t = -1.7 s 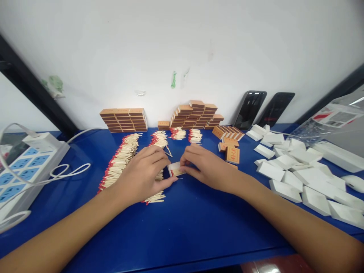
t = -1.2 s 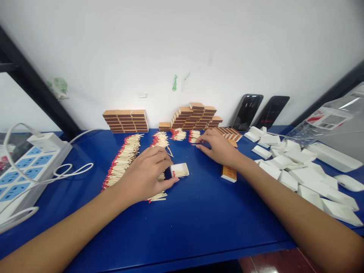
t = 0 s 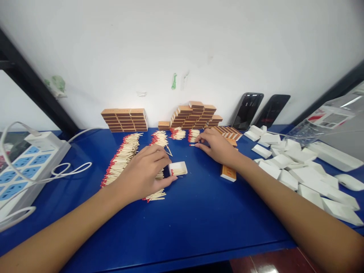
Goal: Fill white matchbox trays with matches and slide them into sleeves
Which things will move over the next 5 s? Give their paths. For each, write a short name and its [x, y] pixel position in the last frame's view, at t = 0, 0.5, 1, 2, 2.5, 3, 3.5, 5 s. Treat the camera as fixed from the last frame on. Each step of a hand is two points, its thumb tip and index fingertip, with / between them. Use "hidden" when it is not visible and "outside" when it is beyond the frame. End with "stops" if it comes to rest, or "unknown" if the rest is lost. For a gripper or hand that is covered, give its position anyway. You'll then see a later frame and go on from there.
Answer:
right hand: [196, 144]/[196, 145] [197, 144]/[196, 144] [197, 144]/[199, 148] [189, 151]/[189, 152] [198, 145]/[197, 144] [200, 145]/[200, 148] [200, 146]/[200, 147] [198, 152]/[200, 152]

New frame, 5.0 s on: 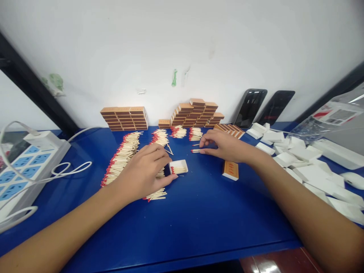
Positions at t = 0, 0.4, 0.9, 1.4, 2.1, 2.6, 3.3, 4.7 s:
small bunch of red-tipped matches: [196, 151] [194, 151] [187, 150] [178, 162] hidden hidden hidden hidden
right hand: [199, 151]/[202, 150] [200, 148]/[202, 152] [193, 149]/[195, 152] [183, 162]/[185, 165] [199, 145]/[197, 143] [199, 144]/[196, 142] [199, 144]/[200, 147] [198, 144]/[201, 148]

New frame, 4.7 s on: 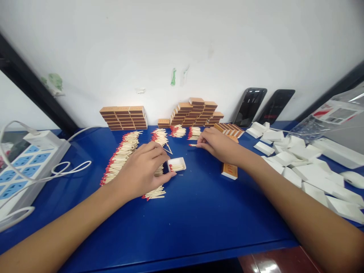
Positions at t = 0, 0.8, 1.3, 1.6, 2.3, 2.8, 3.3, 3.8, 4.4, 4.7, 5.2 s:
small bunch of red-tipped matches: [193, 145] [190, 147] [190, 149] [191, 149] [190, 151] stops
right hand: [197, 144]/[200, 147] [195, 145]/[198, 149] [195, 147]/[198, 152] stops

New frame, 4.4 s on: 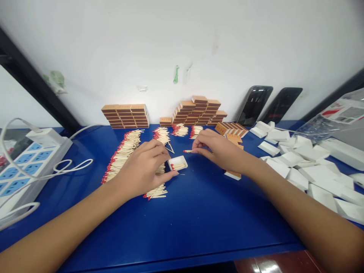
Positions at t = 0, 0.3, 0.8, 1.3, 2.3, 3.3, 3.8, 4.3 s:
small bunch of red-tipped matches: hidden hidden hidden hidden hidden [191, 144] [177, 160] hidden
right hand: [193, 149]/[197, 152] [195, 147]/[198, 151] [195, 147]/[198, 151] [193, 147]/[196, 151] [199, 141]/[197, 141] [196, 143]/[197, 146] [184, 158]/[183, 160] [198, 141]/[198, 142]

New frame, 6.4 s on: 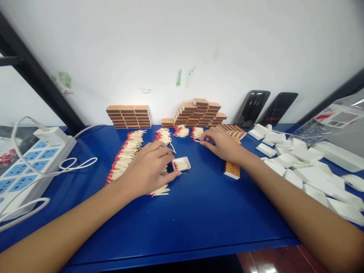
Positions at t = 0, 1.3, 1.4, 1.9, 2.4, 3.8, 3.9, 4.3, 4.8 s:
small bunch of red-tipped matches: [197, 140] [180, 161] [180, 163] hidden hidden hidden hidden hidden hidden
right hand: [202, 141]/[202, 143] [186, 159]/[187, 162] [184, 161]/[186, 164] [199, 141]/[199, 142] [202, 140]/[202, 141] [200, 143]/[203, 146] [200, 142]/[202, 146] [200, 143]/[202, 146] [201, 147]/[205, 149]

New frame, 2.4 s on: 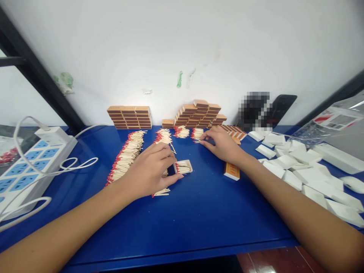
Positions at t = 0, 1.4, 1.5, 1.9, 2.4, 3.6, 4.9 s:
small bunch of red-tipped matches: [197, 142] [196, 144] [196, 144] [196, 145] [197, 147] [194, 147] [180, 162]
right hand: [202, 141]/[202, 142] [201, 144]/[203, 147] [201, 143]/[203, 147] [200, 144]/[203, 147] [202, 148]/[205, 150] [199, 146]/[201, 149] [184, 162]/[186, 164]

